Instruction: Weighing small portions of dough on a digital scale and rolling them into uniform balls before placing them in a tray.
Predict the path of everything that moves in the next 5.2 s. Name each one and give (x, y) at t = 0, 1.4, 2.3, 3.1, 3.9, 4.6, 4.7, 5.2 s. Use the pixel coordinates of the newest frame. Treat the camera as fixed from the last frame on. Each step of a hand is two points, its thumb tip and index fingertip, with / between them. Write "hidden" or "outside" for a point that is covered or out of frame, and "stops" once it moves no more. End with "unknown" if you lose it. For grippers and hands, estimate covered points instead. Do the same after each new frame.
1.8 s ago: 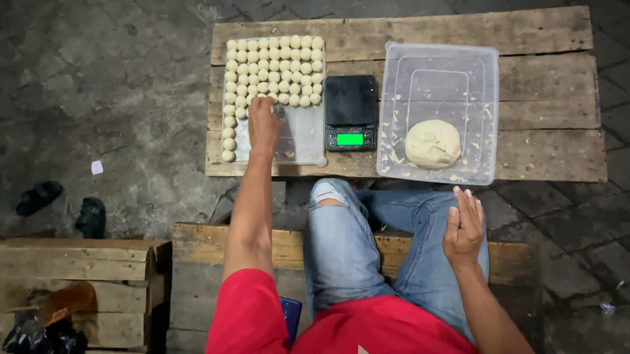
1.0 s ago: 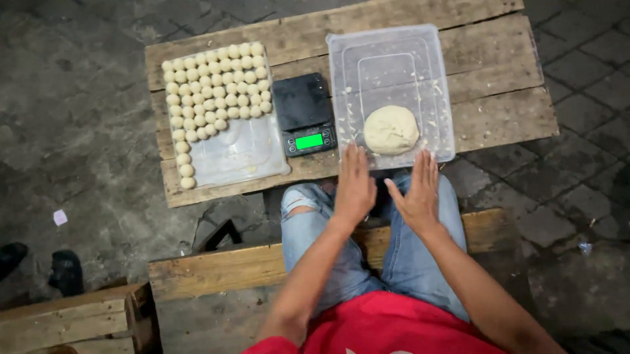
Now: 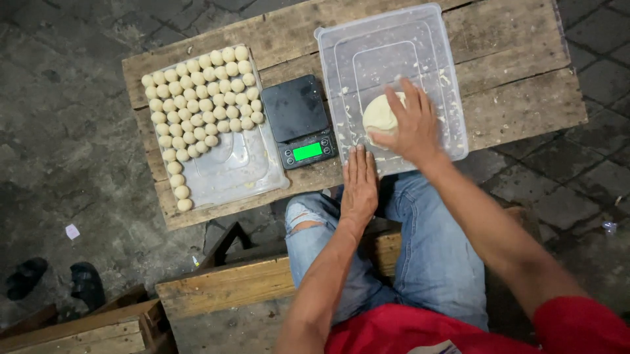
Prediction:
large dough lump: (387, 117) (394, 107) (395, 96) (382, 94) (402, 107) (387, 79) (389, 70) (394, 116)
left hand: (379, 175)/(369, 152) (418, 136)/(439, 119) (405, 124)/(423, 88) (385, 96)/(368, 79) (420, 127)/(378, 92) (430, 39)/(409, 28) (423, 22)/(403, 18) (429, 144)/(427, 110)
right hand: (368, 131)/(387, 89) (435, 115)/(438, 86) (438, 113)/(434, 90) (441, 108)/(436, 83) (440, 107)/(435, 84) (446, 109)/(440, 80) (446, 111)/(439, 81) (448, 110)/(447, 78)

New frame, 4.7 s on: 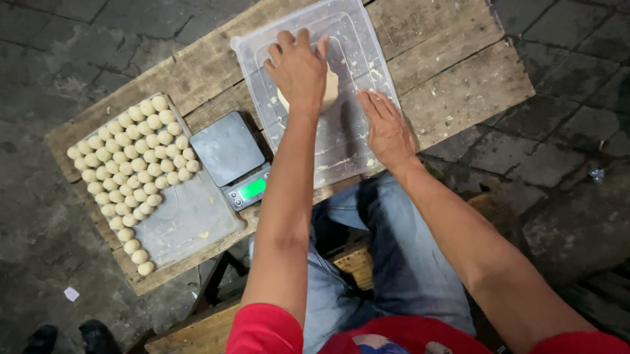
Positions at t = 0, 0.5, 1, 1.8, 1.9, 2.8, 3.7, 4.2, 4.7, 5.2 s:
large dough lump: (310, 89) (327, 139) (328, 82) (336, 90) (329, 82) (339, 114) (279, 88) (305, 128) (309, 119) (300, 169)
left hand: (324, 38)/(304, 37) (363, 164)/(349, 132) (341, 46)/(322, 35) (356, 80)/(338, 57) (337, 50)/(302, 25) (356, 135)/(329, 94) (326, 196)/(315, 178) (320, 202)/(310, 185) (322, 205)/(314, 188) (294, 199)/(282, 185)
right hand: (379, 121)/(361, 93) (380, 118)/(368, 89) (382, 121)/(367, 90) (378, 119)/(365, 90) (378, 119)/(365, 91) (372, 118)/(360, 94) (252, 85)/(268, 60) (310, 161)/(299, 136) (306, 124)/(308, 85) (285, 169)/(292, 146)

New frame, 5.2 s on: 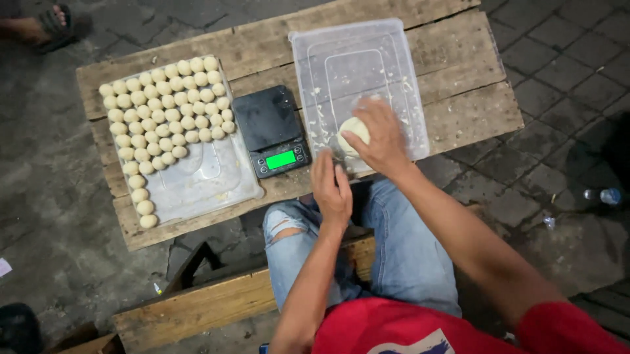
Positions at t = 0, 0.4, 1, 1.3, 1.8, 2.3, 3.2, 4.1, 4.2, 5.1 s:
large dough lump: (355, 136) (352, 127) (350, 100) (357, 94) (359, 119) (362, 135) (359, 143) stops
small dough portion: hidden hidden hidden hidden hidden hidden (381, 142) (361, 218) (357, 219) (269, 129)
left hand: (337, 166)/(330, 150) (357, 148)/(328, 123) (361, 92)/(340, 80) (345, 62)/(367, 89) (373, 121)/(363, 104) (365, 161)/(344, 140) (386, 163)/(379, 141) (367, 232)/(364, 223) (359, 231)/(356, 226) (258, 141)/(251, 130)
right hand: (342, 133)/(352, 114) (333, 97)/(332, 105) (401, 108)/(394, 104) (407, 105)/(397, 102) (382, 111)/(376, 100) (394, 131)/(394, 121) (390, 148)/(393, 139) (377, 242)/(371, 214) (373, 246)/(363, 229) (411, 215)/(408, 205)

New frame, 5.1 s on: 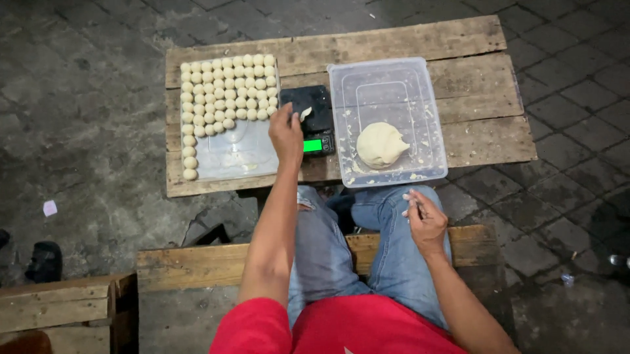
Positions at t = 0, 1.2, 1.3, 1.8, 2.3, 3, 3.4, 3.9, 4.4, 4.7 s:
small dough scrap: hidden (401, 140) (401, 138) (409, 115) (366, 120) (315, 126) (314, 112) hidden hidden hidden
left hand: (295, 115)/(292, 105) (319, 180)/(317, 179) (321, 182)/(319, 180) (322, 181)/(319, 179) (350, 167)/(338, 153) (315, 129)/(308, 127) (311, 114)/(308, 112) (363, 218)/(361, 211) (367, 217)/(366, 212) (367, 216)/(367, 215)
right hand: (414, 201)/(413, 191) (400, 141)/(406, 140) (399, 139)/(407, 138) (413, 115)/(418, 112) (390, 161)/(388, 140) (416, 176)/(411, 164) (415, 193)/(411, 183) (404, 189)/(403, 184) (401, 191)/(403, 188) (400, 177)/(405, 174)

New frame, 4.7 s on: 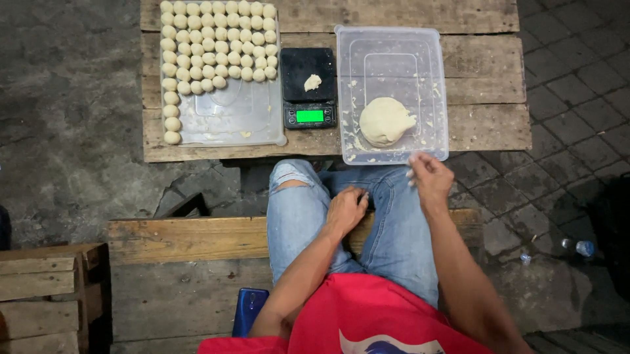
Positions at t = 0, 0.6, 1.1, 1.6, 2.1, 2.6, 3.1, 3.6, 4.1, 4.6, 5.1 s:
small dough scrap: hidden hidden hidden (411, 124) (423, 104) (371, 149) (333, 88) hidden hidden hidden hidden
left hand: (367, 197)/(366, 195) (367, 195)/(365, 194) (366, 195)/(364, 194) (366, 196)/(364, 195) (368, 193)/(366, 188) (383, 151)/(373, 139) (327, 93)/(322, 89) (321, 97)/(317, 87) (375, 208)/(366, 202) (372, 205)/(362, 204) (321, 108)/(315, 102)
right hand: (408, 159)/(413, 156) (408, 125)/(417, 116) (406, 125)/(414, 119) (407, 123)/(412, 118) (423, 102)/(429, 100) (403, 148)/(402, 127) (429, 159)/(429, 145) (425, 169)/(425, 157) (370, 186)/(371, 174) (371, 184)/(369, 178) (379, 179)/(375, 175)

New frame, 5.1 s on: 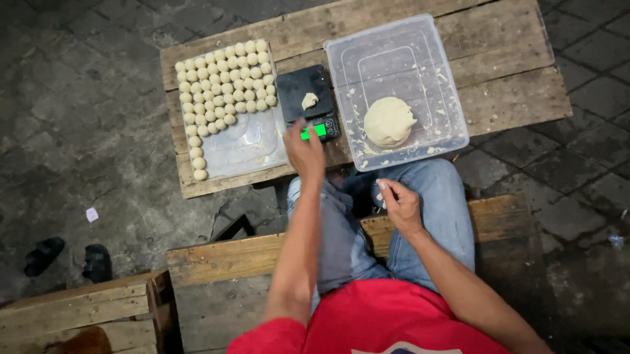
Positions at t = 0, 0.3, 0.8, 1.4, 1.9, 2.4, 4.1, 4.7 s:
small dough portion: (309, 100) (310, 99) (335, 138) (376, 221) (377, 226) (373, 240) hidden hidden
left hand: (310, 128)/(304, 124) (309, 103)/(305, 101) (336, 142)/(332, 135) (368, 227)/(370, 217) (375, 232)/(371, 227) (364, 232)/(367, 241) (340, 225)/(376, 201) (317, 226)/(327, 191)
right hand: (382, 184)/(378, 180) (384, 186)/(381, 183) (383, 196)/(384, 180) (379, 225)/(377, 215) (385, 232)/(382, 219) (375, 249)/(374, 219) (355, 225)/(362, 200) (334, 263)/(334, 232)

